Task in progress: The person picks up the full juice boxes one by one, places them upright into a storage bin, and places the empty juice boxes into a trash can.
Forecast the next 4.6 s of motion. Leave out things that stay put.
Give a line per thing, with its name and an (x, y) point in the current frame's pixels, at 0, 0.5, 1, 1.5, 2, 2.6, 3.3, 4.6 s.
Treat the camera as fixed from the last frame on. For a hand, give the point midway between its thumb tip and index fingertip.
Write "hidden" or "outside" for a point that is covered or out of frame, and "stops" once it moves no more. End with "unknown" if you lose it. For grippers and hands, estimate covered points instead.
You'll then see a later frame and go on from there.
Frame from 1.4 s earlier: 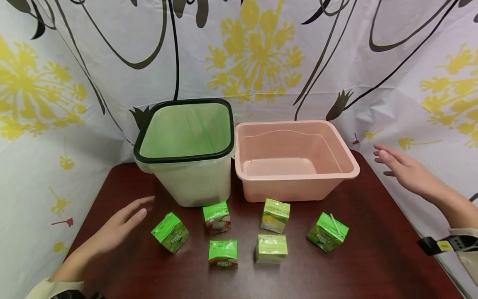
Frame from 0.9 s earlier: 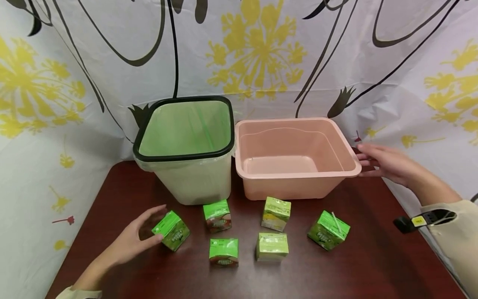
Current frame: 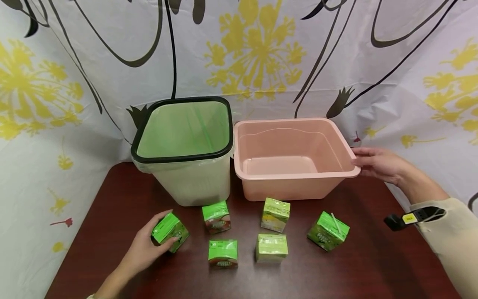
green juice box: (171, 233) (171, 232) (170, 231) (165, 222) (190, 208) (252, 170) (306, 113) (290, 125)
left hand: (180, 224) (180, 222) (180, 217) (175, 207) (204, 194) (272, 152) (326, 93) (301, 116)

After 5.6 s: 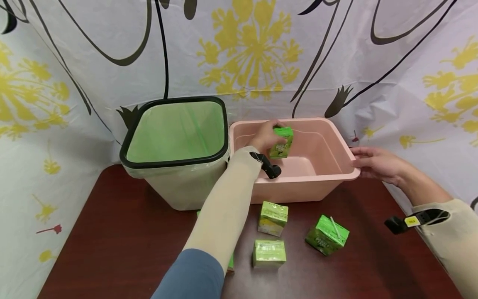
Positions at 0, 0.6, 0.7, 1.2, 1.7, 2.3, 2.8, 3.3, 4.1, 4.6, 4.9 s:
green juice box: (282, 143) (284, 147) (285, 150) (285, 151) (280, 154) stops
red and green juice box: (199, 214) (199, 214) (199, 214) (199, 214) (199, 214) (199, 214) (199, 214) (199, 214) (199, 214) (210, 220) (210, 220)
left hand: (291, 135) (291, 143) (292, 144) (292, 146) (295, 141) (327, 149) (306, 179) (241, 198) (213, 213) (222, 218) (225, 216)

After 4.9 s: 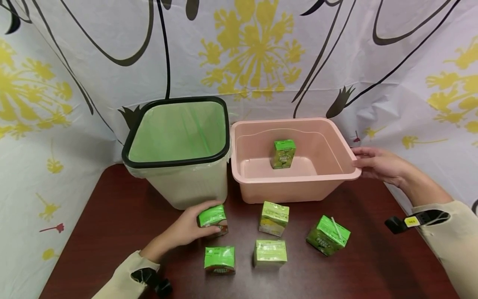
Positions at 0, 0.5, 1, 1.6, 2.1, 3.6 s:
red and green juice box: (213, 221) (211, 223) (212, 220) (257, 196) (297, 154) (283, 129)
left hand: (227, 216) (224, 213) (225, 207) (269, 178) (310, 135) (292, 117)

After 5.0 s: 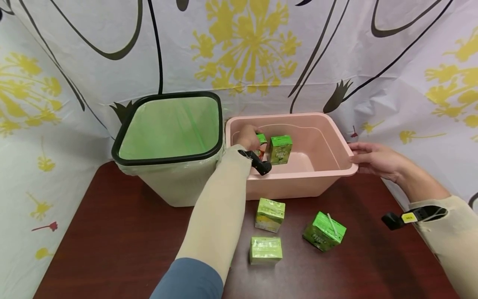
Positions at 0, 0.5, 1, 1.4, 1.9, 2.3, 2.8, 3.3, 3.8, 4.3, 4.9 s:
red and green juice box: (258, 146) (259, 150) (249, 154) stops
red and green juice box: hidden hidden (214, 257) (214, 257) (214, 257) (214, 257) (214, 257) (214, 257) (213, 256) (210, 255) (207, 237)
left hand: (264, 141) (265, 146) (274, 141) (295, 143) (297, 191) (252, 215) (223, 241) (230, 254) (233, 254) (231, 248) (229, 226)

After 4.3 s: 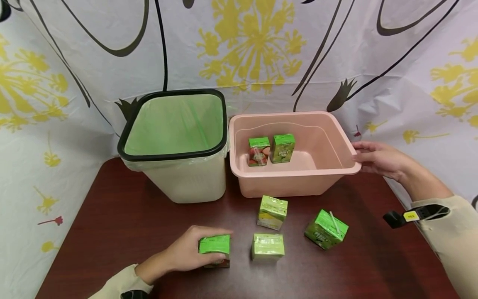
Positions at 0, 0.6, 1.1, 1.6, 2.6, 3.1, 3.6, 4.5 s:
red and green juice box: (215, 251) (213, 233) (231, 211) (271, 182) (312, 126) (300, 135) (286, 146) (279, 156)
left hand: (234, 245) (233, 222) (253, 202) (294, 163) (335, 105) (319, 119) (301, 133) (290, 148)

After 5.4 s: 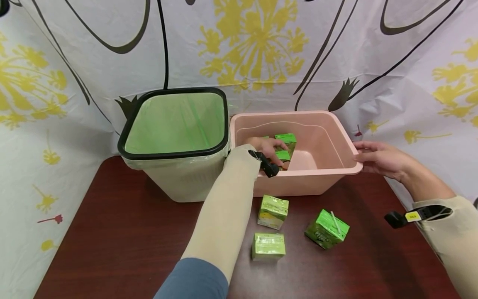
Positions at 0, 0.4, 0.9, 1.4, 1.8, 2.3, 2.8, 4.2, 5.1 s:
left hand: (290, 158) (290, 160) (298, 155) (319, 148) (314, 160) (288, 193) (231, 208) (124, 121) (137, 120)

